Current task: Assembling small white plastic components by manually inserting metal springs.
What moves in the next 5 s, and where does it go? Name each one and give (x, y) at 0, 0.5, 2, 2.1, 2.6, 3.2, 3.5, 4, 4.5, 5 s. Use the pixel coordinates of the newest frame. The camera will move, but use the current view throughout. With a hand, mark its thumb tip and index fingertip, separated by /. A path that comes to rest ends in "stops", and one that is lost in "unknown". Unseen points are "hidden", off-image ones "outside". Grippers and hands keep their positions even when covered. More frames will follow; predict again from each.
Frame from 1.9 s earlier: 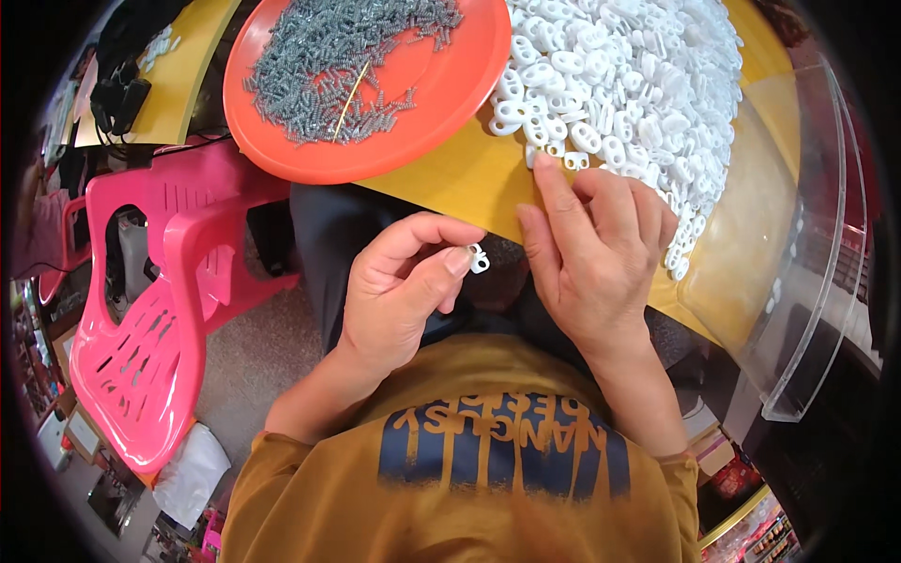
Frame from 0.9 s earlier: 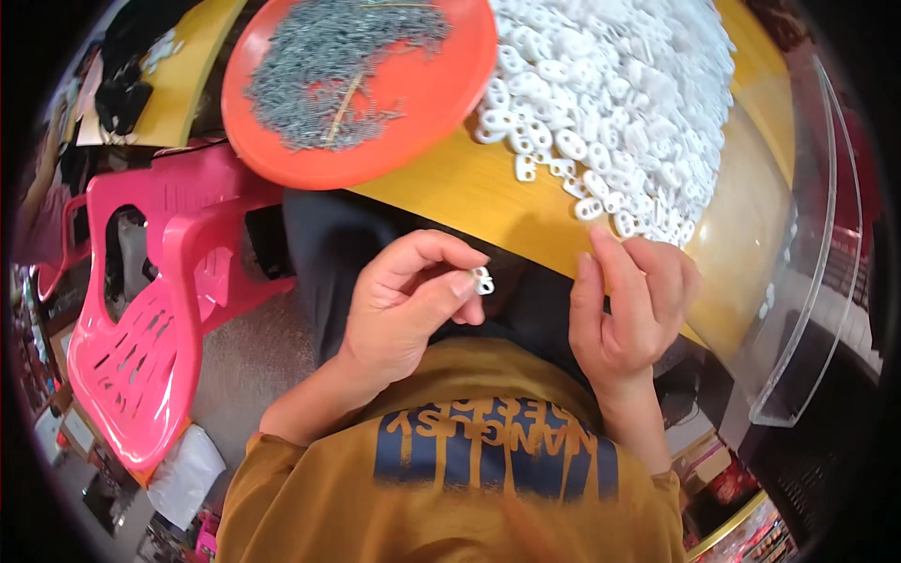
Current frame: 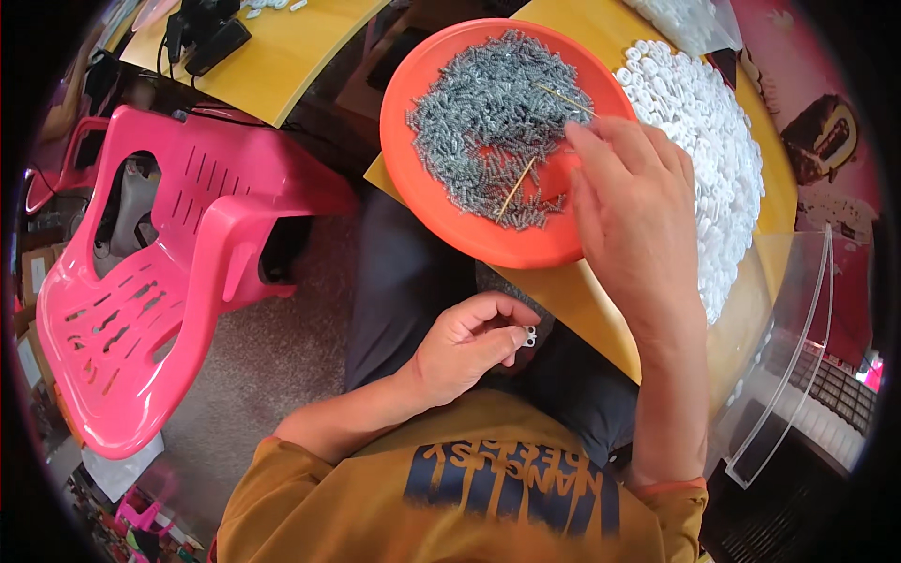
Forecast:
small white plastic insert: (528, 336) (523, 323) (518, 317) (518, 315) (517, 313) (518, 309) (517, 311) (543, 377) (593, 412) (595, 419)
small metal spring: hidden hidden hidden hidden hidden hidden (584, 259) (609, 369) (615, 392) (601, 414)
left hand: (521, 336)/(530, 324) (516, 319)/(526, 309) (511, 314)/(521, 306) (509, 314)/(520, 304) (508, 312)/(518, 300) (510, 308)/(520, 297) (510, 310)/(519, 297) (528, 374)/(541, 357) (580, 408)/(592, 398) (584, 417)/(593, 404)
right hand: (591, 176)/(579, 140) (574, 159)/(554, 111) (617, 225)/(623, 212) (625, 233)/(624, 217) (624, 262)/(626, 242) (610, 262)/(616, 245) (607, 261)/(613, 247) (603, 372)/(617, 364) (618, 410)/(622, 388) (604, 422)/(624, 388)

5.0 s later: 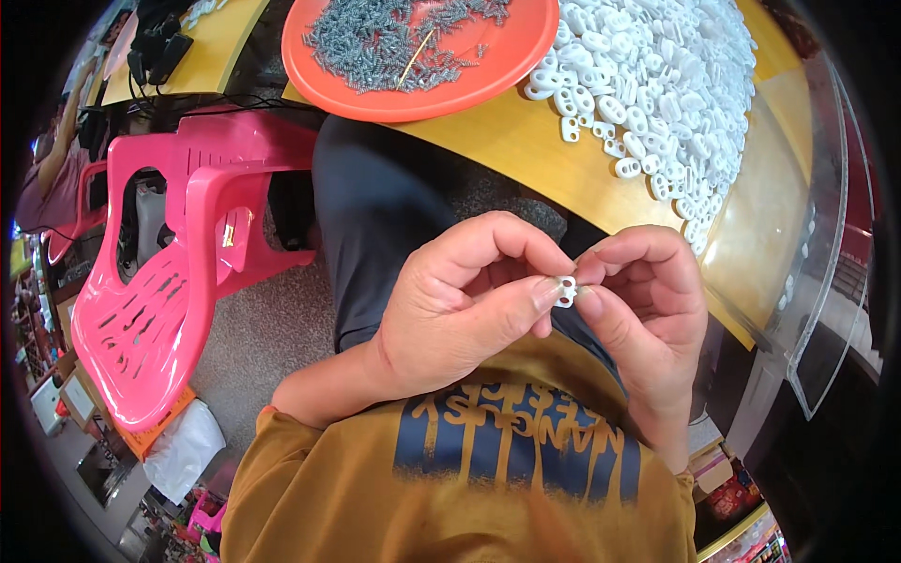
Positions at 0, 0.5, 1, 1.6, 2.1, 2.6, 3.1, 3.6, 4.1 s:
small white plastic insert: (565, 291) (551, 280) (548, 281) (542, 276) (542, 274) (526, 254) stops
small metal spring: (579, 287) (566, 280) (559, 278) (559, 280) (551, 266) (543, 253) stops
white oval plastic housing: (628, 167) (628, 167) (628, 167) (628, 167) (628, 167) (628, 167) (625, 172) (614, 192) (621, 205)
left hand: (548, 289)/(555, 268) (536, 280)/(546, 263) (531, 284)/(542, 270) (527, 275)/(530, 258) (529, 277)/(539, 257) (510, 251)/(516, 233) (508, 247)/(516, 231) stops
right hand: (586, 300)/(602, 245) (576, 289)/(590, 252) (566, 289)/(577, 268) (563, 298)/(579, 261) (551, 283)/(558, 276) (557, 260)/(573, 235) (619, 212)/(630, 188) (615, 216)/(627, 203) (622, 213)/(629, 188)

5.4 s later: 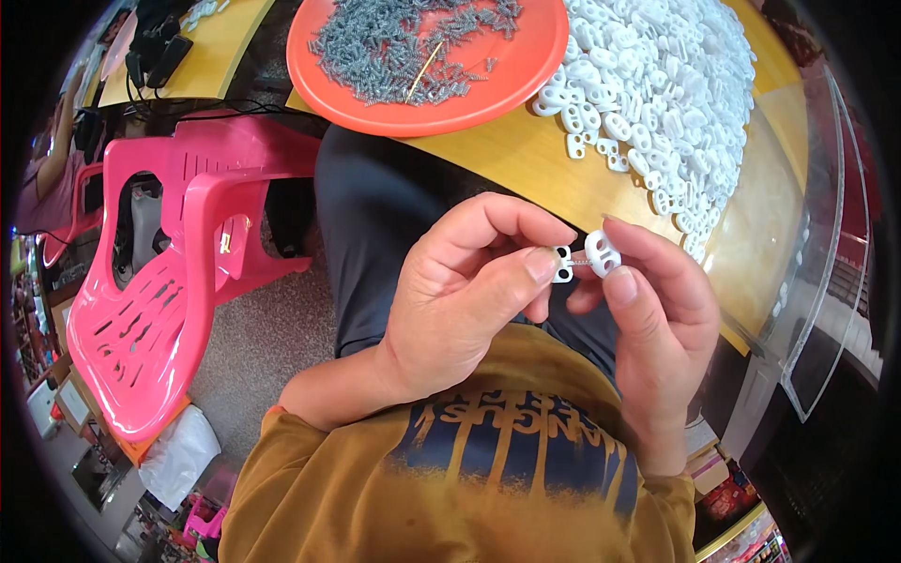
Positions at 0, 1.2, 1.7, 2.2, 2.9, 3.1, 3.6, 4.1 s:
small white plastic insert: (562, 265) (566, 284) (557, 292) (565, 290) (566, 295) (568, 301) (568, 301) (562, 312)
small metal spring: (579, 262) hidden (567, 286) hidden hidden hidden hidden hidden
white oval plastic housing: (601, 253) (583, 271) (578, 280) (583, 275) (577, 283) (579, 287) (578, 292) (572, 303)
left hand: (543, 257)/(560, 231) (547, 291)/(550, 254) (540, 298)/(536, 270) (543, 295)/(546, 270) (549, 307)/(559, 238) (550, 317)/(573, 246) (548, 319)/(567, 260) (547, 332)/(561, 271)
right hand: (615, 282)/(610, 218) (569, 313)/(586, 245) (569, 309)/(588, 249) (579, 306)/(589, 248) (566, 316)/(582, 250) (570, 321)/(582, 255) (569, 324)/(579, 264) (562, 325)/(569, 273)

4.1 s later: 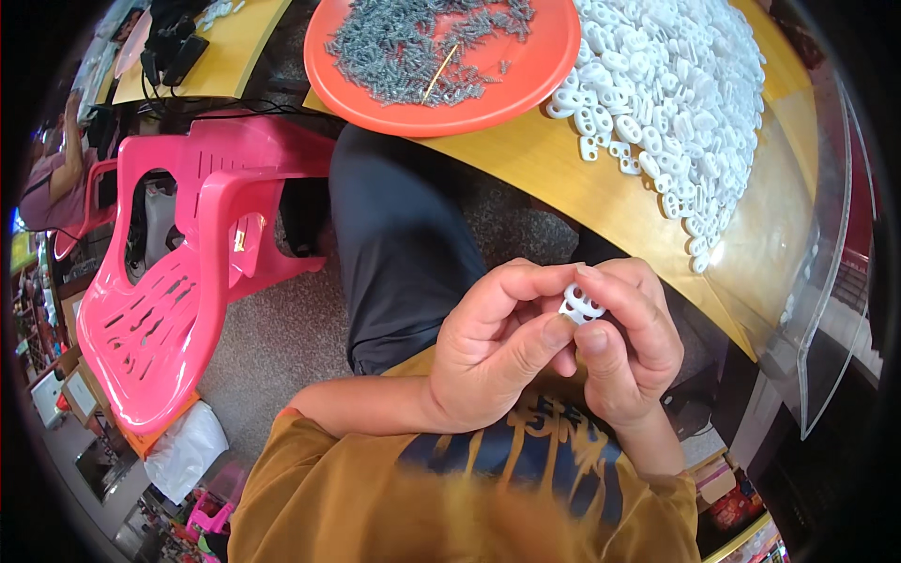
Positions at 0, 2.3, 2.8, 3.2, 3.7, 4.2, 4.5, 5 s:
small white plastic insert: (574, 311) (571, 307) (569, 321) (532, 300) (529, 298) (524, 315) (632, 254) (819, 240)
white oval plastic housing: (584, 301) (573, 301) (571, 312) (534, 296) (531, 296) (525, 314) (638, 248) (819, 240)
left hand: (559, 331)/(574, 271) (565, 319)/(572, 290) (564, 328)/(577, 279) (553, 301)/(565, 278) (568, 346)/(581, 331) (569, 351)/(582, 338) (780, 367)/(808, 354) (672, 244)/(699, 227)
right hand: (574, 324)/(582, 272) (602, 319)/(583, 279) (594, 342)/(585, 278) (569, 315)/(582, 273) (593, 353)/(599, 333) (594, 390)/(616, 363) (574, 322)/(570, 303) (531, 276)/(522, 260)

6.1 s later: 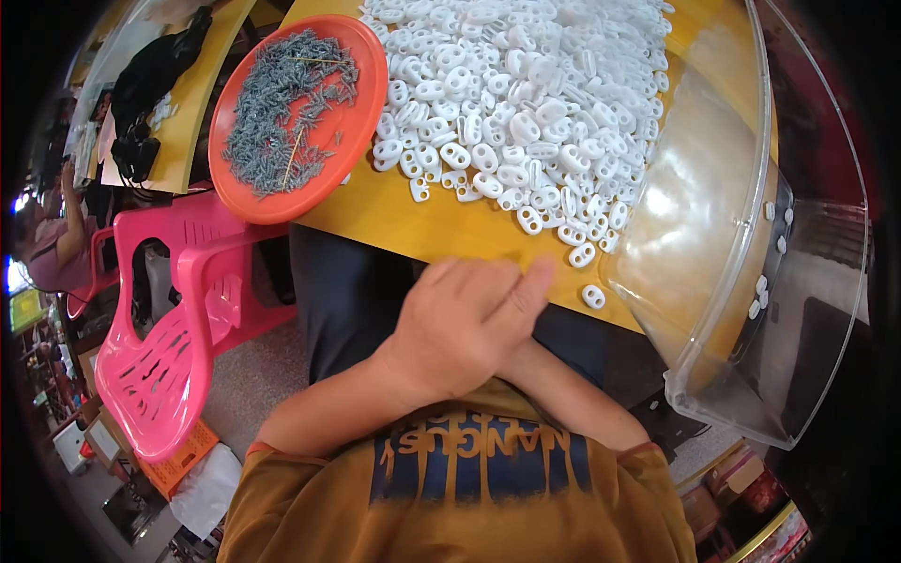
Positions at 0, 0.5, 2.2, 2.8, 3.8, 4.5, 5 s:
small white plastic insert: (420, 190) (420, 190) (384, 301) (334, 301) (348, 275) stops
small metal spring: hidden hidden hidden hidden hidden (331, 149) (335, 167)
left hand: (514, 301)/(549, 267) (554, 347)/(593, 300) (403, 329)/(408, 316) (372, 306)/(372, 292) (389, 290)/(386, 282) stops
right hand: (437, 330)/(434, 312) (436, 315)/(433, 297) (436, 305)/(419, 299) (388, 297)/(389, 294) (348, 124)/(337, 121) (350, 131)/(343, 132) (351, 151)/(338, 147)

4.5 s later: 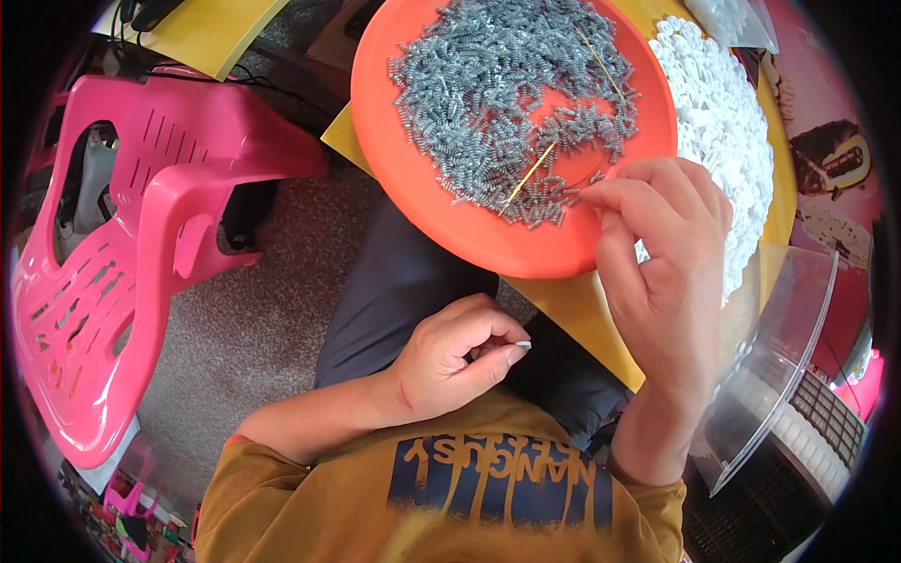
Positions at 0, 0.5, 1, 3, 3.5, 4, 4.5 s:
small white plastic insert: (522, 345) (520, 341) (518, 339) (561, 427) (563, 422) (561, 418) (557, 414)
small metal spring: (573, 196) (577, 229) (580, 263) (571, 431) (573, 426) (570, 426) (563, 421)
left hand: (516, 351)/(518, 342) (513, 349)/(515, 339) (513, 347)/(512, 335) (548, 432)/(564, 419) (547, 425)/(565, 413) (543, 421)/(560, 411) (547, 419)/(558, 407)
right hand: (629, 213)/(613, 200) (631, 246)/(618, 227) (607, 271)/(627, 257) (579, 433)/(598, 413) (579, 427)/(596, 416) (572, 431)/(589, 426) (564, 424)/(583, 413)

